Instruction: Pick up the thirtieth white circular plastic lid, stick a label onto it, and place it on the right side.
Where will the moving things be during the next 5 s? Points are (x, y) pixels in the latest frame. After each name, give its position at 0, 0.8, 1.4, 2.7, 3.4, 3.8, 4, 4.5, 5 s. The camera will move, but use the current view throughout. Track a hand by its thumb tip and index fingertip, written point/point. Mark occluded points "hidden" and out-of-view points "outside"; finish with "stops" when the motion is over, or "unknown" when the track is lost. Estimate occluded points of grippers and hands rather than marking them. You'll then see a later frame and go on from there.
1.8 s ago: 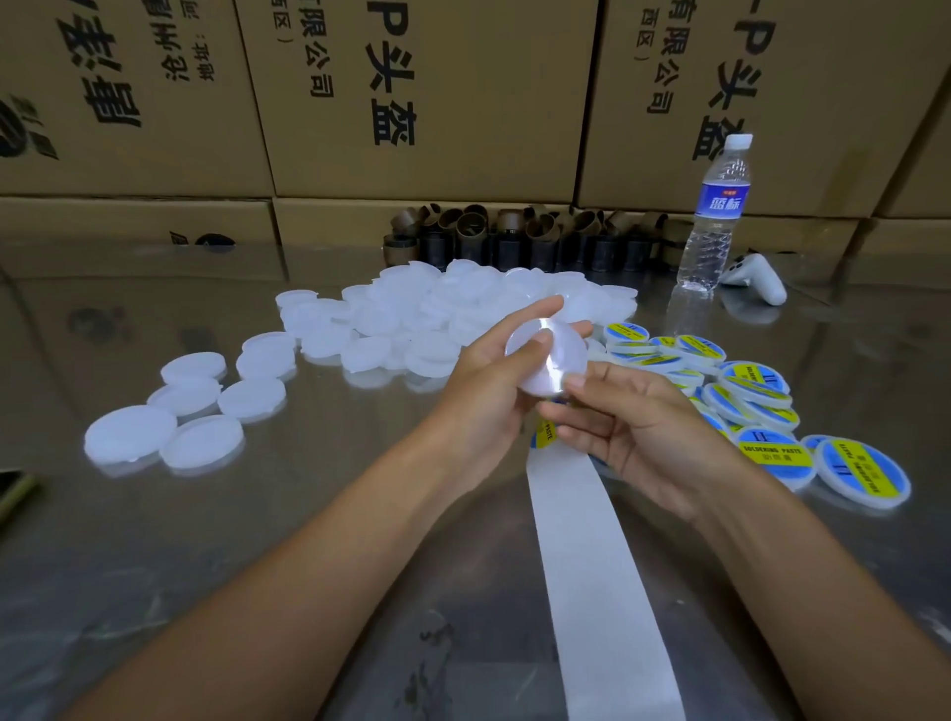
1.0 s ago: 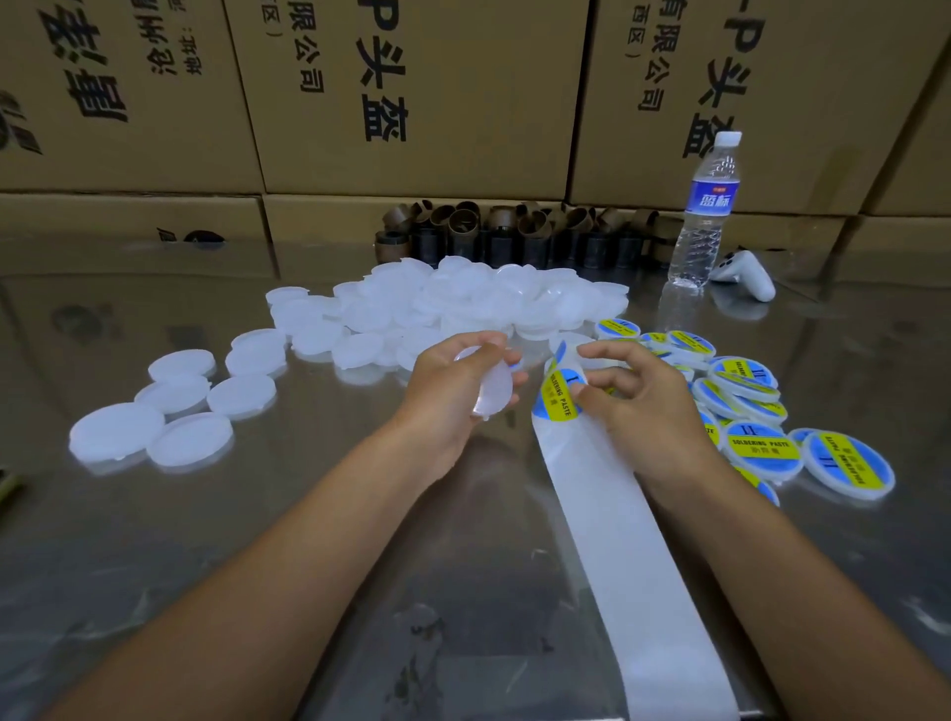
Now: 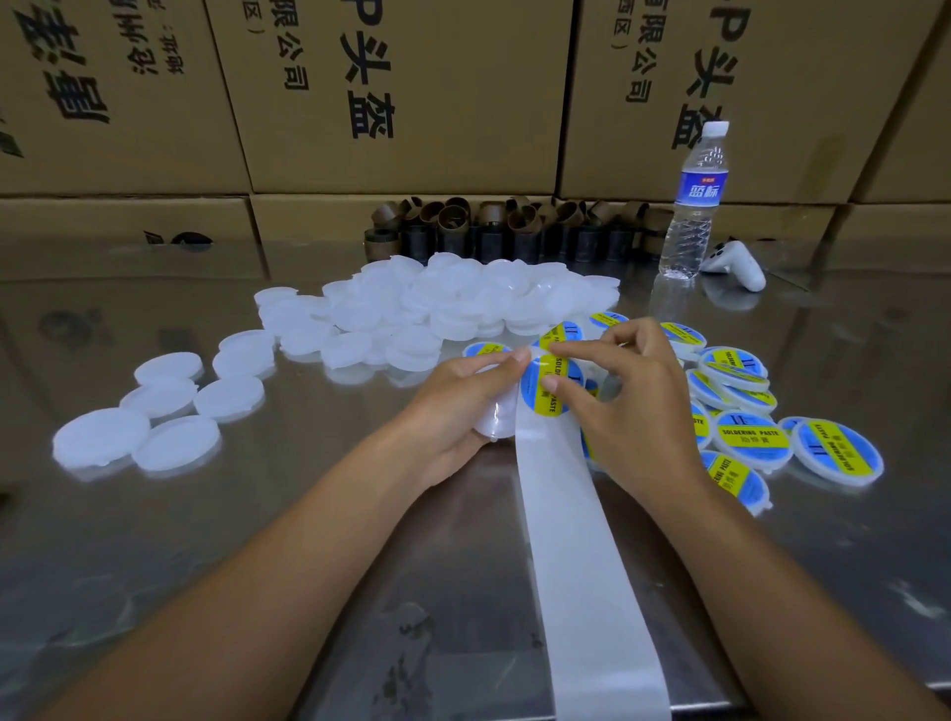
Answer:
white round plastic lid: (498, 403) (492, 399) (467, 387) (522, 397) (527, 404) (529, 404) (528, 404) (531, 406) (538, 402)
round blue and yellow label: (550, 384) (627, 370) (590, 265) (541, 364) (538, 401) (534, 405) (534, 406) (534, 407) (540, 401)
label roll with white backing strip: (574, 528) (565, 526) (577, 551) stops
left hand: (525, 354)/(541, 370) (519, 358)/(523, 370) (482, 336)/(488, 348) (496, 320)/(556, 352) (502, 319)/(586, 373) (501, 317)/(581, 371) (500, 316)/(574, 368) (501, 315)/(584, 367) (504, 311)/(595, 346)
right hand: (544, 373)/(547, 338) (658, 293)/(643, 361) (591, 325)/(582, 273) (561, 360)/(537, 335) (543, 392)/(503, 384) (535, 398)/(499, 399) (537, 400)/(499, 396) (536, 396)/(496, 384) (534, 384)/(519, 306)

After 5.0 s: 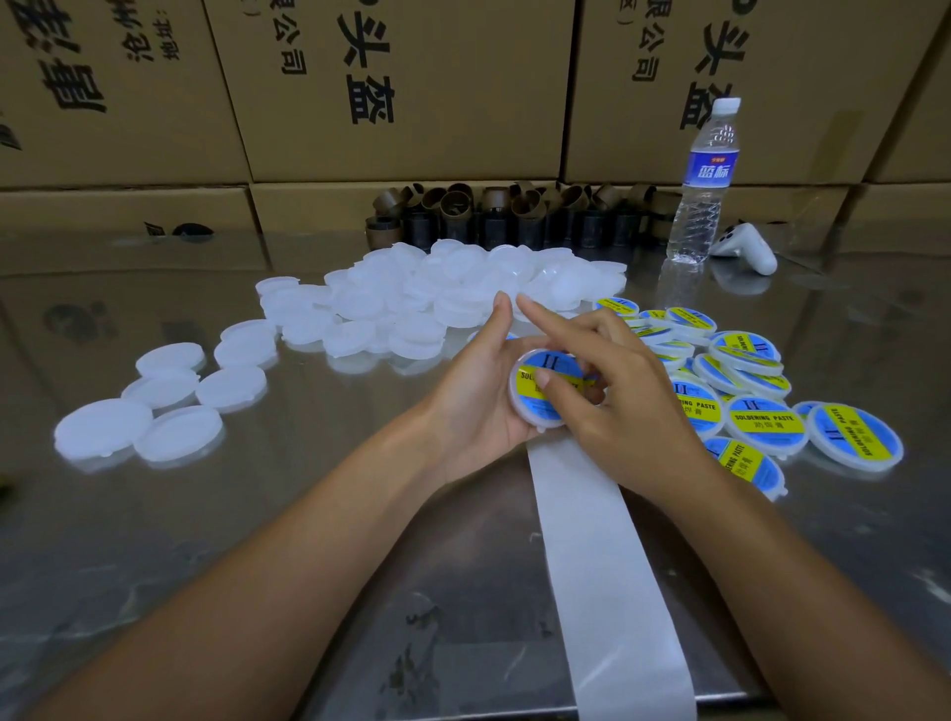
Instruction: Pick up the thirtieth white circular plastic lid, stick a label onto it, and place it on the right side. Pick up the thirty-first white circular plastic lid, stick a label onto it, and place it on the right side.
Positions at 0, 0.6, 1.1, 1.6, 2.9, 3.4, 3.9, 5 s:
white round plastic lid: (545, 388) (543, 374) (552, 343) (555, 342) (612, 308) (700, 331) hidden hidden
round blue and yellow label: (547, 387) (543, 373) (552, 341) (555, 340) (612, 308) (700, 328) hidden hidden
label roll with white backing strip: (594, 547) (594, 547) (594, 547) (594, 547) (594, 547) (594, 547) (581, 495) (606, 481)
left hand: (509, 294)/(604, 330) (548, 332)/(582, 316) (552, 334)/(559, 332) (567, 359)/(561, 336) (517, 331)/(534, 329) (400, 336)/(409, 317) (539, 324)/(520, 336) (544, 292)/(535, 296)
right hand: (541, 369)/(525, 288) (561, 336)/(580, 279) (568, 324)/(576, 331) (574, 317)/(576, 326) (641, 302)/(631, 304) (701, 330)/(684, 342) (692, 332)/(706, 306) (655, 294)/(604, 334)

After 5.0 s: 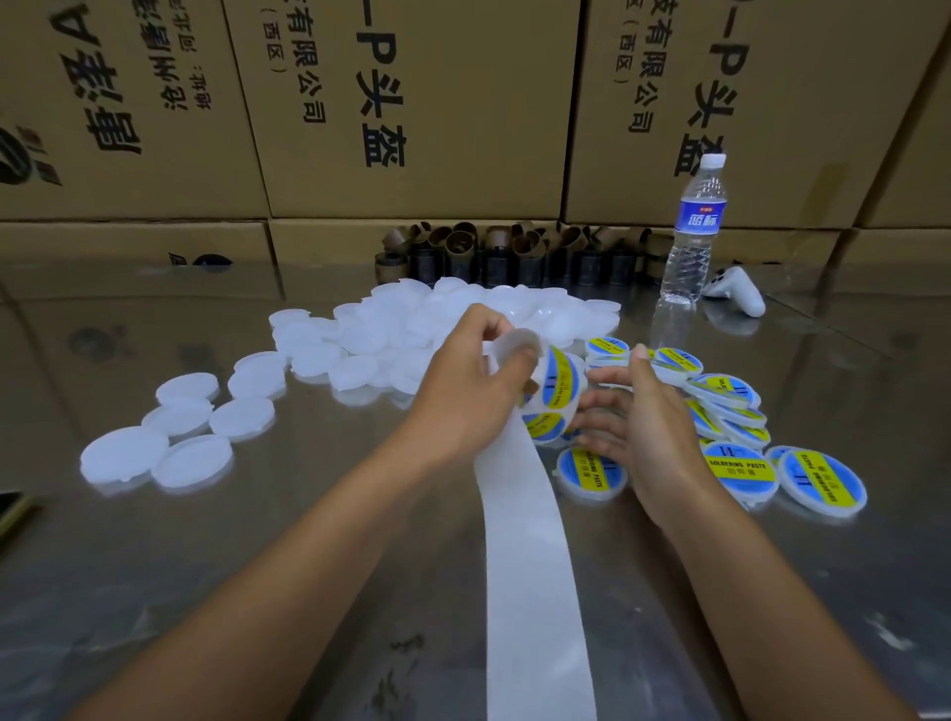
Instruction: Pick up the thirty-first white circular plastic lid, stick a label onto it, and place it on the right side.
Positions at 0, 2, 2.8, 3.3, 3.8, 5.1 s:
label roll with white backing strip: (526, 535) (575, 534) (589, 545) (562, 560) (534, 518) (530, 493)
round blue and yellow label: hidden (548, 412) (591, 483) (569, 511) (529, 449) (534, 412)
round blue and yellow label: hidden (572, 351) (592, 418) (574, 437) (525, 389) (539, 356)
right hand: (633, 344)/(586, 379) (588, 353)/(538, 332) (592, 375)/(560, 362) (591, 367)/(557, 349) (550, 373)/(533, 383) (543, 394)/(534, 373)

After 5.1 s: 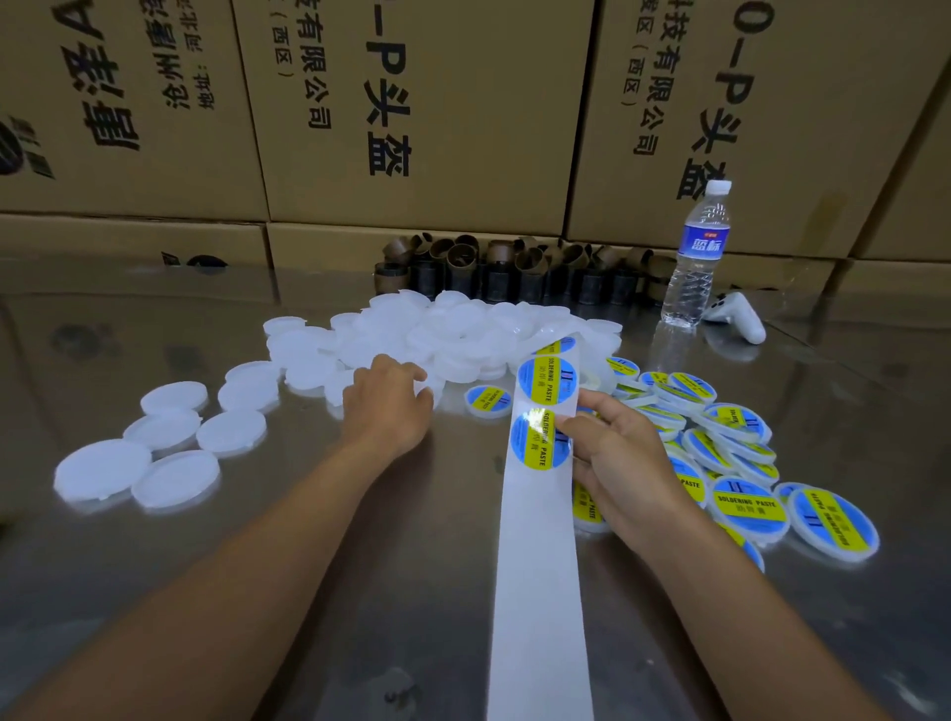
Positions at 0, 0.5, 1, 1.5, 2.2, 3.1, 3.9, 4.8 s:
label roll with white backing strip: (536, 528) (541, 530) (549, 552) (558, 578) (544, 560) (527, 542) (530, 530) (529, 531)
white round plastic lid: (418, 381) (422, 382) (494, 388) (510, 418) (487, 438) (480, 458) (482, 460) (469, 442)
round blue and yellow label: (539, 439) (540, 437) (549, 443) (551, 459) (541, 437) (531, 438) (532, 444) (557, 334)
round blue and yellow label: (547, 381) (549, 378) (557, 384) (550, 392) (552, 384) (533, 392) (530, 393) (520, 388)
left hand: (423, 383)/(419, 370) (437, 365)/(438, 383) (462, 358)/(501, 371) (507, 370)/(537, 391) (499, 402)/(532, 400) (511, 408)/(534, 414) (511, 405)/(531, 423) (498, 405)/(504, 411)
right hand: (549, 420)/(541, 398) (549, 419)/(541, 397) (560, 423)/(537, 391) (527, 405)/(521, 411) (540, 414)/(549, 377) (515, 435)/(524, 401) (521, 435)/(529, 419) (575, 372)/(568, 325)

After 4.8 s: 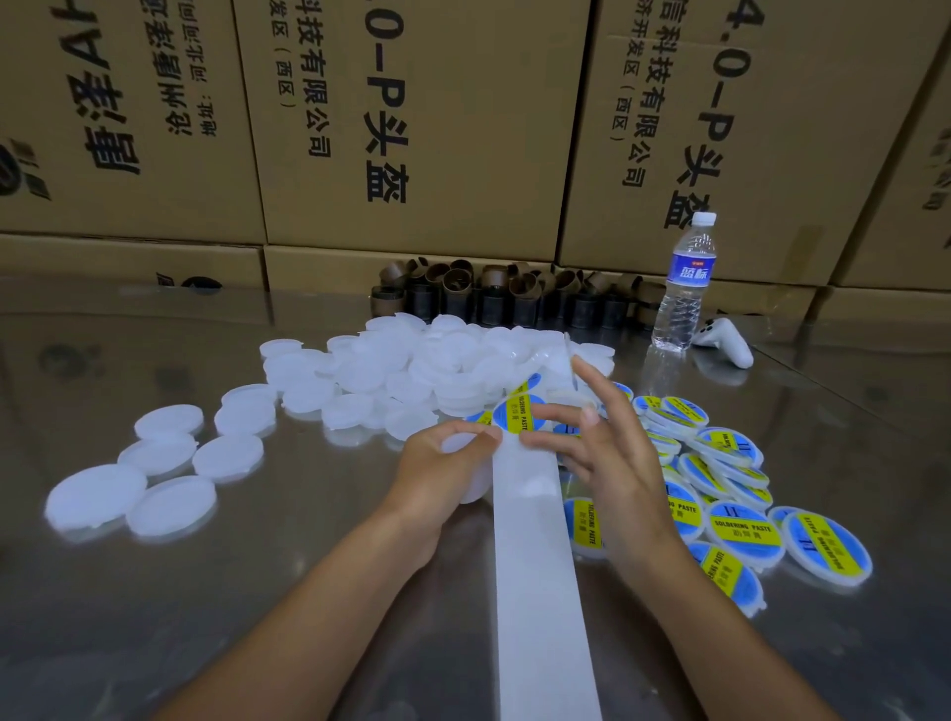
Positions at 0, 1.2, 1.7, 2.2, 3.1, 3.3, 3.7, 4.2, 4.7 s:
label roll with white backing strip: (532, 557) (554, 592) stops
white round plastic lid: (470, 467) (489, 457) (494, 455) (500, 459) (503, 461) (505, 461) (512, 457) (515, 458) (508, 455)
round blue and yellow label: (557, 361) (542, 358) (538, 363) (513, 458) stops
round blue and yellow label: (520, 413) (542, 524) stops
left hand: (497, 430)/(504, 436) (474, 395)/(512, 420) (469, 394)/(517, 419) (470, 397)/(543, 422) (474, 398)/(541, 425) (475, 397)/(539, 424) (509, 435)/(550, 415) (524, 483)/(552, 430) (514, 415)/(536, 411)
right hand: (576, 399)/(568, 353) (529, 419)/(529, 367) (543, 393)/(548, 347) (514, 443)/(485, 440) (507, 451)/(477, 442) (506, 450)/(479, 442) (511, 442)/(483, 422) (510, 443)/(538, 350) (521, 417)/(535, 392)

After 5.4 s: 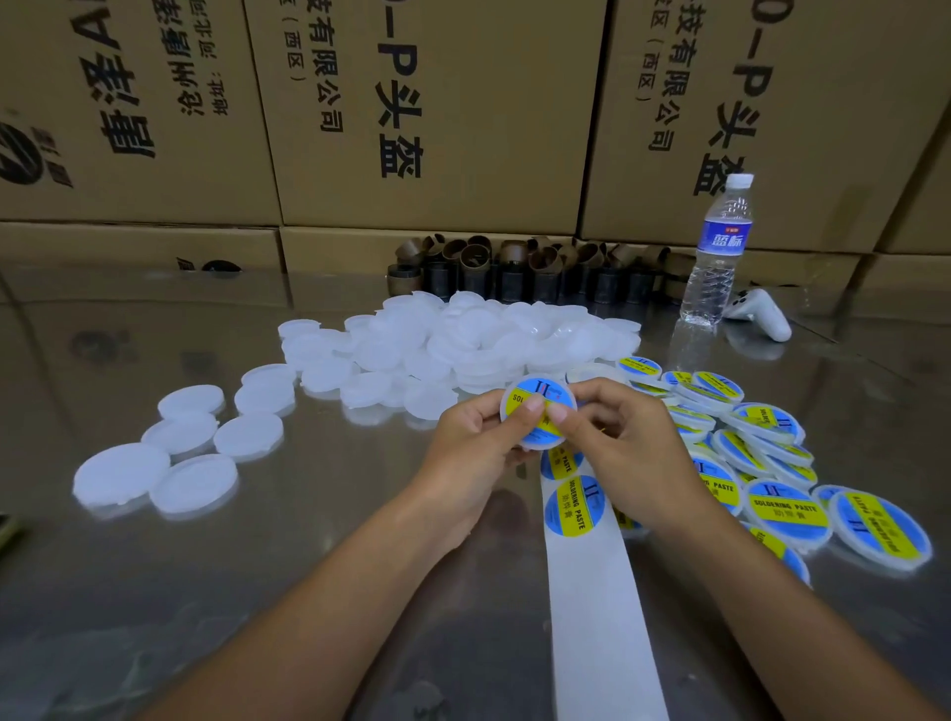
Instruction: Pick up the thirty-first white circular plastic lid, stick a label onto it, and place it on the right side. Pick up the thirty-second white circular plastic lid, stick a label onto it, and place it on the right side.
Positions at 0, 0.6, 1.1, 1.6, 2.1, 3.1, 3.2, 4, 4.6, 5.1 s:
white round plastic lid: (538, 412) (536, 406) (641, 360) (654, 421) (654, 421) (654, 421) hidden hidden hidden hidden
round blue and yellow label: (538, 412) (536, 406) (641, 360) (654, 420) (654, 420) (654, 420) hidden hidden hidden hidden
white round plastic lid: (429, 400) (429, 400) (434, 402) (438, 404) (450, 415) (529, 412) (513, 409) (508, 449) (500, 458) (501, 463)
round blue and yellow label: (575, 505) (575, 505) (575, 505) (575, 505) (575, 505) (575, 505) (575, 505) (575, 451) (554, 447) (557, 455)
left hand: (541, 399)/(551, 398) (538, 416)/(544, 396) (497, 396)/(500, 377) (442, 419)/(437, 390) (456, 410)/(460, 425) (541, 373)/(569, 369) (527, 373)/(552, 366) (538, 406)/(552, 425) (531, 408)/(555, 415) (531, 416)/(552, 423)
right hand: (545, 401)/(545, 402) (551, 415)/(554, 387) (666, 367)/(659, 354) (705, 386)/(708, 374) (663, 378)/(661, 362) (526, 428)/(533, 423) (545, 406)/(552, 411) (572, 410)/(580, 389) (538, 438)/(547, 398) (537, 441)/(544, 428)

